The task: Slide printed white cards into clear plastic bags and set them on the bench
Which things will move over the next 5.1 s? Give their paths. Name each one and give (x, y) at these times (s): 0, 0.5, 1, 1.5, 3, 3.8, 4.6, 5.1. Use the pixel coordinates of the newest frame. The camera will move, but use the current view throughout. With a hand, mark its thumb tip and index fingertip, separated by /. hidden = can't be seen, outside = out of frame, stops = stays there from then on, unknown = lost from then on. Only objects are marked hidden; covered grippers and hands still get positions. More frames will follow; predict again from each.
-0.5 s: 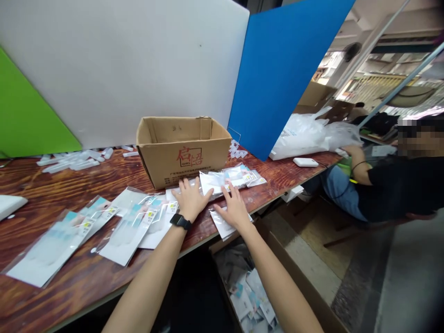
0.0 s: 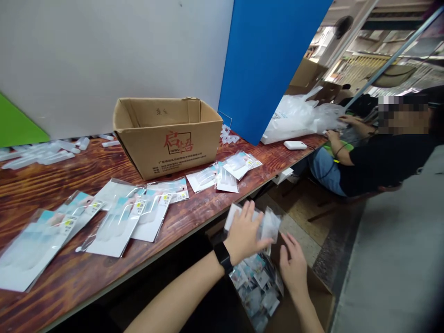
brown cardboard box with red logo: (169, 139) (169, 139) (169, 139) (169, 139) (169, 139) (169, 139) (172, 136) (81, 207)
bunch of bagged white cards: (232, 171) (236, 169) (267, 196) hidden hidden hidden hidden hidden
white card in clear bag: (169, 191) (169, 191) (169, 191) (209, 185) hidden hidden hidden hidden
pile of bagged white cards: (114, 222) (114, 222) (114, 222) (114, 222) (126, 223) (273, 283) hidden hidden
left hand: (273, 244)/(264, 215) (220, 173)/(200, 169) (245, 200)/(240, 184) (225, 197)/(218, 184) (99, 220)/(94, 204) (274, 284)/(271, 266) unknown
right hand: (285, 246)/(282, 235) (240, 152)/(250, 146) (248, 184)/(250, 175) (259, 198)/(260, 190) (111, 226)/(115, 201) (287, 287)/(286, 274) (119, 144)/(129, 137) outside

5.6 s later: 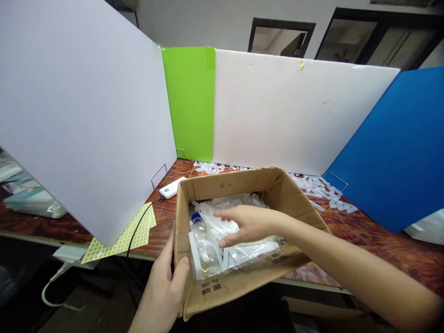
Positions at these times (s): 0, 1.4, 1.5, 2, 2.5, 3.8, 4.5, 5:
brown cardboard box with red logo: (239, 239) hidden hidden hidden (237, 256) (245, 219) (268, 224) (268, 224)
long white strap: hidden hidden hidden hidden hidden (316, 78) (313, 95) (343, 76)
right hand: (222, 254)/(213, 219) (264, 255)/(241, 209) (263, 256)/(240, 209) (257, 211)/(246, 198) (257, 212)/(242, 201) (323, 58)/(309, 63) (321, 74)/(309, 80) (352, 62)/(339, 67)

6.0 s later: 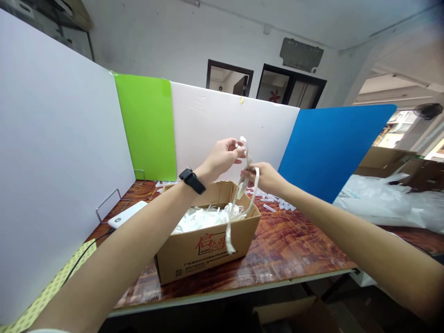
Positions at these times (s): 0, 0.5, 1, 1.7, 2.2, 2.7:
long white strap: (246, 180) (278, 146) (300, 152) (275, 198) outside (292, 305)
left hand: (245, 153)/(248, 153) (243, 202)/(239, 206) (220, 189)/(212, 196) (199, 168)/(197, 183) unknown
right hand: (241, 173)/(242, 181) (269, 138)/(267, 145) (319, 133)/(315, 138) (347, 217)/(343, 233) outside (302, 330)/outside

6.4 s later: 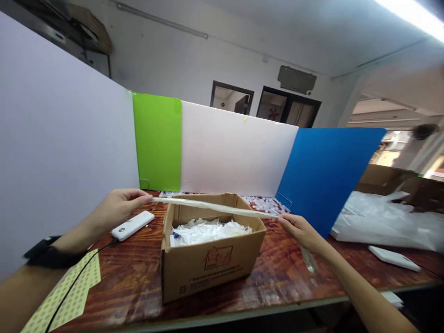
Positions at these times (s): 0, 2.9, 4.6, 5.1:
long white strap: (215, 207) (273, 274) (186, 322) (221, 314)
left hand: (154, 196)/(151, 204) (154, 271)/(147, 288) outside outside
right hand: (277, 217)/(280, 227) (262, 250)/(263, 257) outside (227, 311)/(223, 318)

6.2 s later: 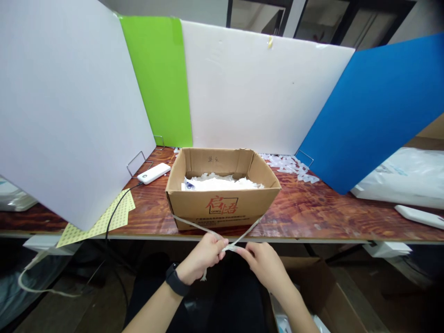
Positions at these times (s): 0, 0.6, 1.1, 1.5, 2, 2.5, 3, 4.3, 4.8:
long white strap: (228, 245) (216, 232) (209, 228) (222, 232) (218, 225) (216, 229) (217, 222) (209, 224) (203, 219)
left hand: (232, 237)/(224, 253) (223, 238)/(222, 253) (217, 233)/(221, 237) (214, 234)/(216, 239) (203, 229)/(200, 235) (215, 241)/(217, 247) (215, 234)/(219, 243) (224, 240)/(227, 245) (208, 240)/(209, 246)
right hand: (239, 246)/(247, 262) (225, 243)/(222, 256) (227, 236)/(223, 239) (241, 232)/(243, 236) (240, 224)/(247, 230) (230, 217)/(236, 223) (229, 206)/(223, 200) (186, 211)/(186, 209) (188, 205)/(194, 205)

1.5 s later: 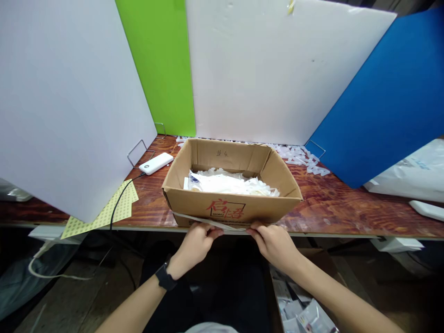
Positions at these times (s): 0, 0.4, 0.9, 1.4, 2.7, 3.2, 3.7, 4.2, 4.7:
brown cardboard box with red logo: (229, 187) (224, 186) (220, 187) (219, 186) (218, 184) (225, 181) (221, 185) (220, 186) (220, 179)
long white strap: (229, 228) (224, 221) (223, 225) (225, 219) (216, 220) (209, 214) (207, 209) (207, 214) (213, 212)
left hand: (221, 231)/(223, 235) (209, 225)/(206, 230) (221, 236)/(223, 241) (221, 230)/(225, 239) (231, 236)/(234, 240) (214, 234)/(215, 239) (197, 225)/(200, 239) (191, 239)/(198, 241) (208, 201)/(206, 207)
right hand: (250, 229)/(251, 233) (249, 220)/(255, 227) (240, 216)/(246, 222) (240, 205)/(233, 198) (191, 208)/(191, 205) (193, 200)/(200, 200) (215, 199)/(223, 197) (221, 225)/(219, 219) (214, 229)/(216, 214)

